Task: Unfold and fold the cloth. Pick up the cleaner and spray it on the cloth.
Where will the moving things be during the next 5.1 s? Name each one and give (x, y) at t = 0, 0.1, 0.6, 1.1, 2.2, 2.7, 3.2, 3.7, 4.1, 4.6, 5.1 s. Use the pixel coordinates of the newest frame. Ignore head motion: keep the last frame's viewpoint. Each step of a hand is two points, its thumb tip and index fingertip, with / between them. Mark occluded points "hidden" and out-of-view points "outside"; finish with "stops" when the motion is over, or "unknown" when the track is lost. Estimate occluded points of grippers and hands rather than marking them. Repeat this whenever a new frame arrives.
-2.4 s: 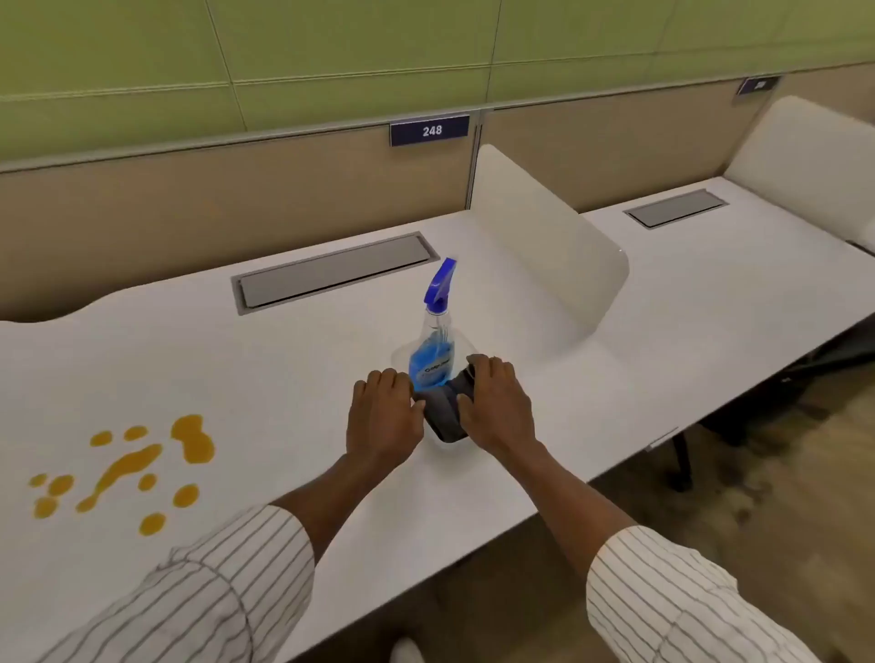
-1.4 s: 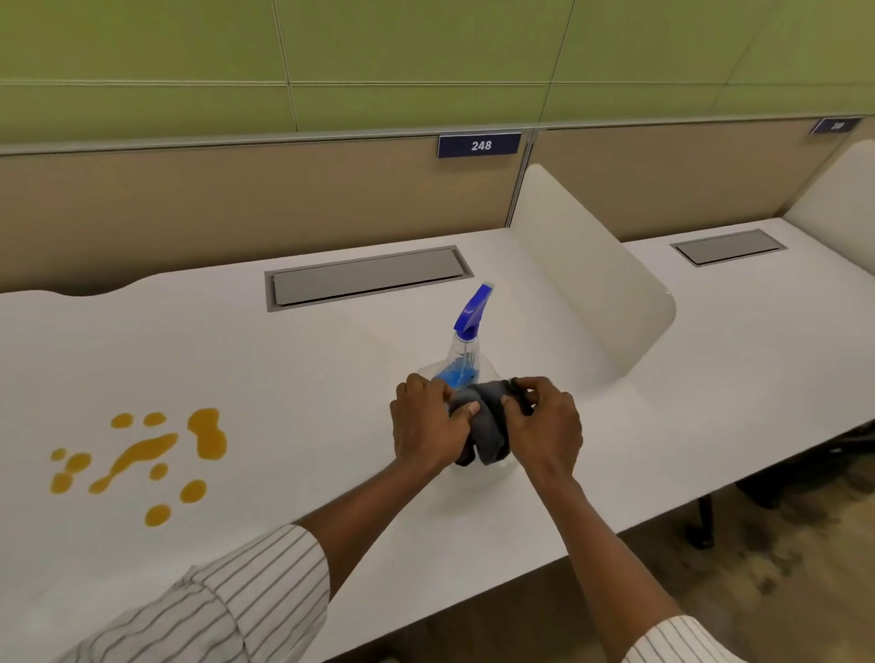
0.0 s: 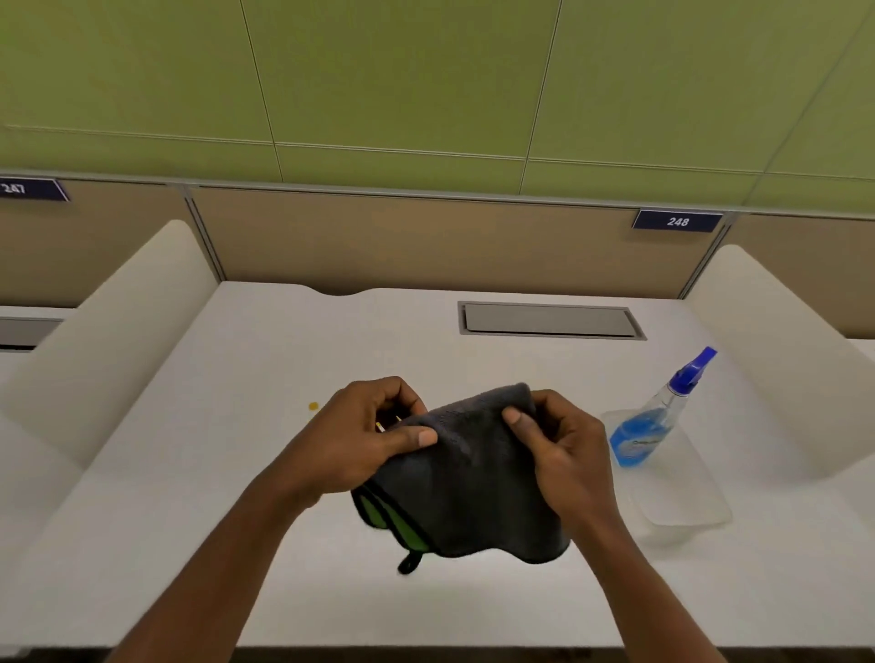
gray and green cloth: (468, 481) (472, 468) (456, 436) (439, 463) (443, 427) (445, 539) (414, 489) (383, 441) (415, 458) (430, 462) (415, 429)
left hand: (432, 428)/(422, 426) (423, 444)/(418, 432) (379, 407)/(378, 409) (413, 362)/(457, 373) (421, 364)/(452, 353) (417, 368)/(429, 441) unknown
right hand: (510, 407)/(506, 408) (502, 396)/(500, 396) (494, 355)/(483, 356) (440, 373)/(456, 386) (427, 487)/(444, 434) (454, 467)/(446, 422) (596, 448)/(591, 440) (664, 414)/(709, 413) (647, 389)/(709, 383) (659, 379)/(678, 367) (643, 354)/(645, 334)

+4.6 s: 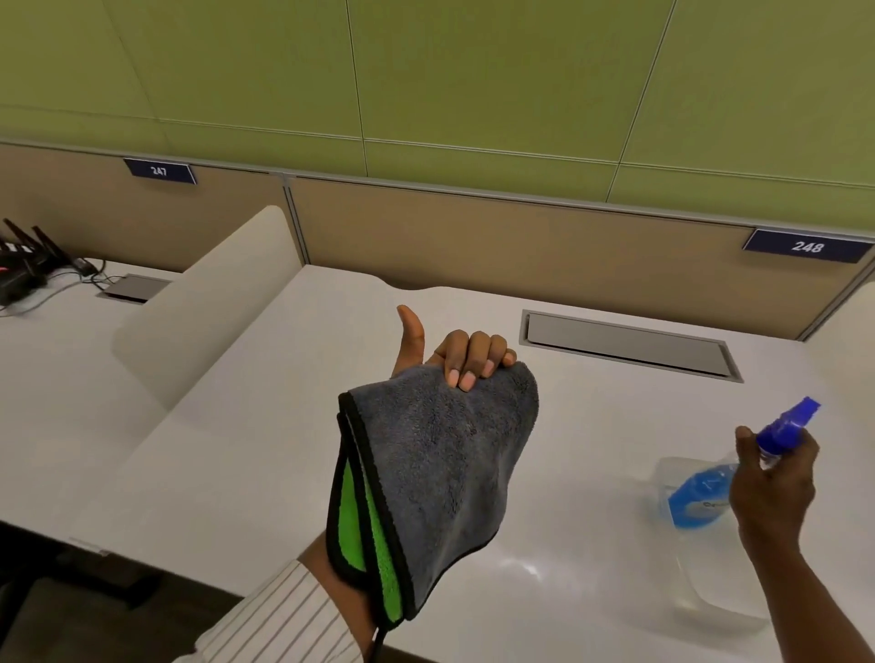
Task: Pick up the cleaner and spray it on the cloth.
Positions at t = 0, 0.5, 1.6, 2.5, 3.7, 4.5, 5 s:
gray and green cloth: (431, 472) (425, 434) (436, 426) (431, 453) (468, 479) (477, 486) (486, 493)
blue cleaner spray bottle: (725, 478) (706, 467) (588, 499) (684, 485) (701, 399) (693, 408) (693, 408)
left hand: (433, 305)/(473, 382) (423, 277)/(458, 348) (436, 293)/(472, 353) (454, 307)/(473, 375) (496, 357)/(520, 422) (502, 350)/(523, 416) (515, 355)/(540, 423)
right hand: (739, 432)/(766, 421) (707, 399)/(718, 374) (521, 419)/(515, 411) (699, 400)/(697, 391) (712, 327)/(742, 335) (694, 362)/(756, 358) (551, 460)/(525, 454)

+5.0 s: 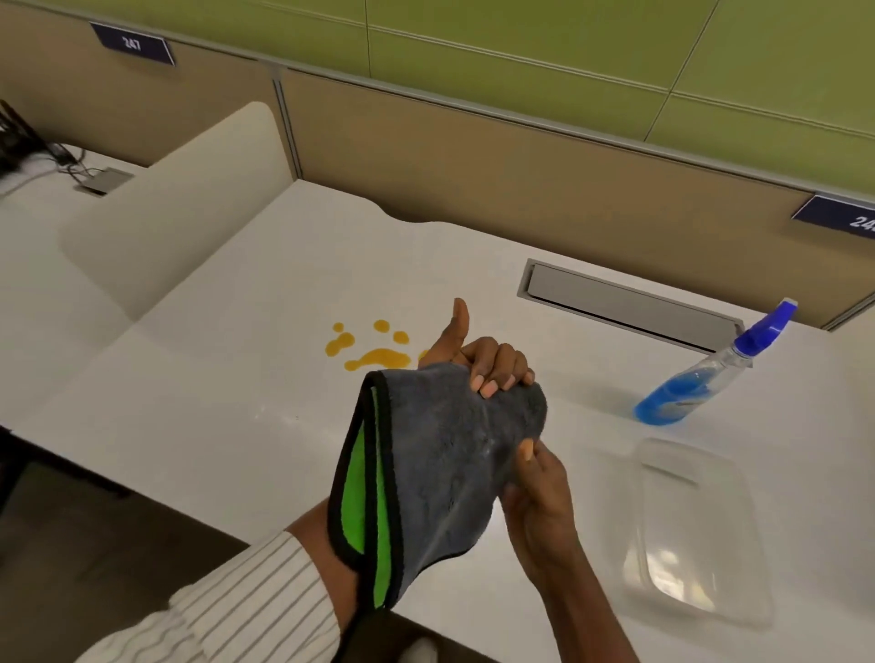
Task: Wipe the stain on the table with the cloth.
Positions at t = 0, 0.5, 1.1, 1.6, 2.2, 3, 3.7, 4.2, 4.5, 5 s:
gray and green cloth: (431, 465) (424, 456) (367, 443) (314, 414) (330, 424) (378, 408) (380, 401) (426, 397) (414, 438) (409, 423)
left hand: (491, 312)/(506, 395) (367, 354)/(371, 388) (234, 397)/(221, 369) (228, 396)/(213, 370) (228, 391)/(210, 371) (229, 392)/(208, 366) (233, 395)/(216, 374) (287, 440)/(280, 398) stops
right hand: (511, 439)/(488, 423) (447, 444)/(439, 440) (319, 500)/(326, 469) (267, 442)/(268, 420) (308, 488)/(295, 434) (345, 447)/(345, 399) (350, 449)/(346, 398) (392, 429)/(398, 387) (386, 494)/(384, 437) (385, 475)/(378, 428)

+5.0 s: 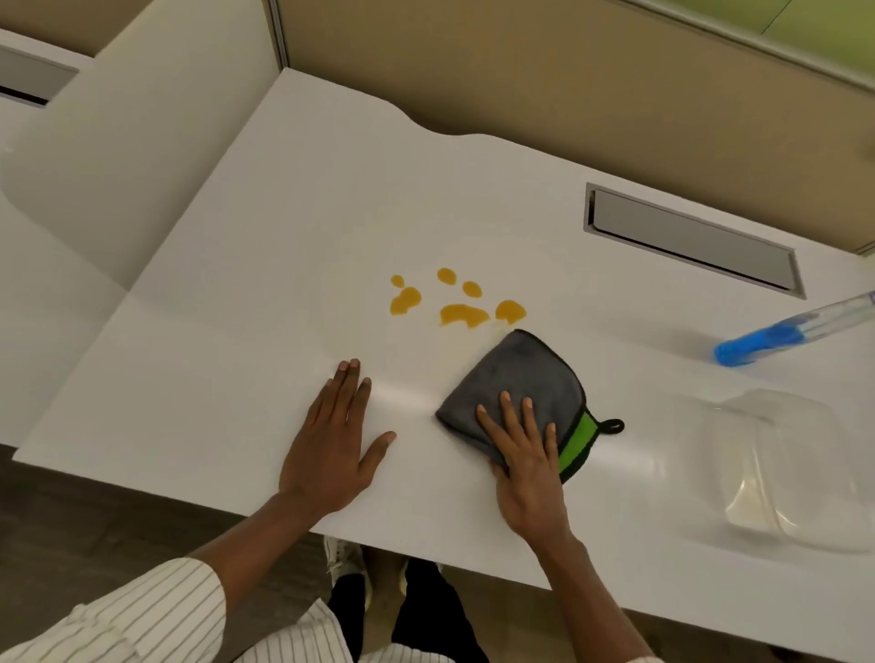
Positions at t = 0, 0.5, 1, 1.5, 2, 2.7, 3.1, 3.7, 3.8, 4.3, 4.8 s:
gray and green cloth: (522, 396) (536, 360) (550, 335) (538, 334) (510, 356) (521, 346) (506, 358) (499, 349) (494, 365) (498, 324) (494, 305)
right hand: (501, 453)/(490, 405) (508, 411)/(502, 359) (514, 370)/(515, 327) (510, 377)/(506, 331) (495, 417)/(482, 364) (501, 400)/(493, 346) (488, 421)/(476, 364) (482, 408)/(469, 356) (480, 425)/(465, 371) (479, 380)/(465, 326) (475, 353)/(462, 305)

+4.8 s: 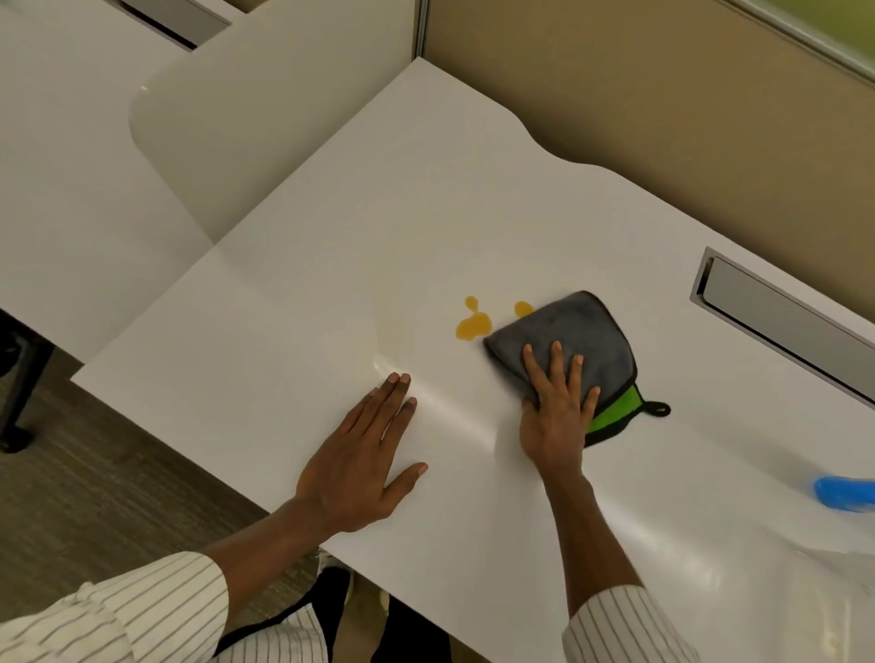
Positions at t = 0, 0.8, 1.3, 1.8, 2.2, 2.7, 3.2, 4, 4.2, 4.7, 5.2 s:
gray and green cloth: (569, 358) (546, 353) (555, 325) (541, 347) (539, 339) (518, 316) (511, 327) (492, 284) (484, 307) (531, 300) (545, 375)
right hand: (532, 402)/(534, 348) (522, 410)/(511, 353) (539, 380)/(518, 328) (534, 415)/(508, 359) (528, 403)/(509, 342) (510, 370)/(486, 322) (506, 389)/(479, 334) (476, 334)/(459, 284) (468, 364)/(450, 310) (504, 344)/(495, 293) (511, 425)/(514, 362)

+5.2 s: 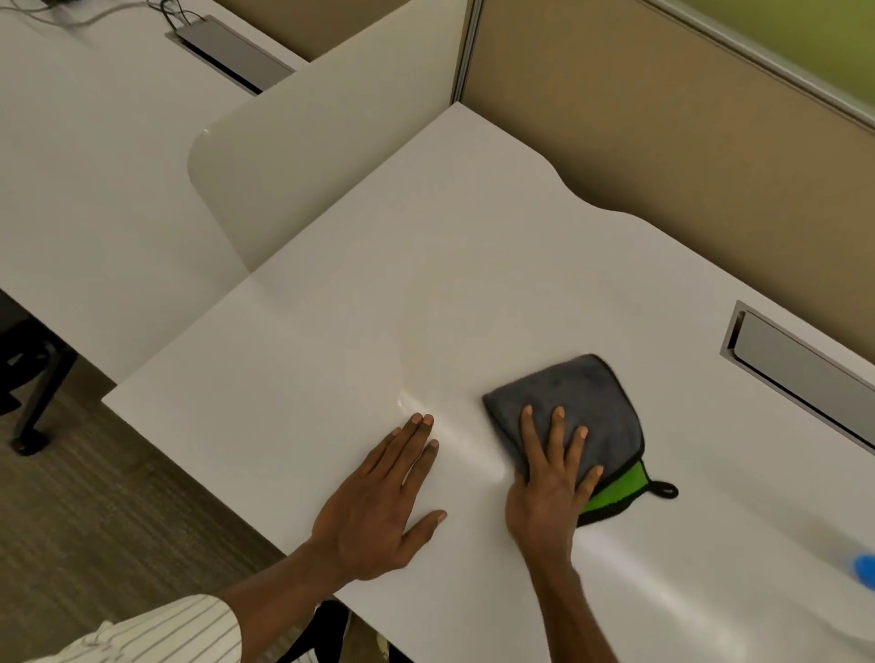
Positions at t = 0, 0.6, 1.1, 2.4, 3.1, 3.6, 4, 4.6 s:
gray and green cloth: (571, 427) (586, 455) (604, 446) (553, 398) (541, 359) (515, 329) (513, 388) (545, 408)
right hand: (533, 475)/(540, 410) (541, 500)/(550, 440) (560, 487)/(569, 427) (517, 446)/(514, 391) (507, 406)/(502, 355) (488, 374)/(478, 328) (490, 454)/(480, 391) (517, 467)/(513, 405)

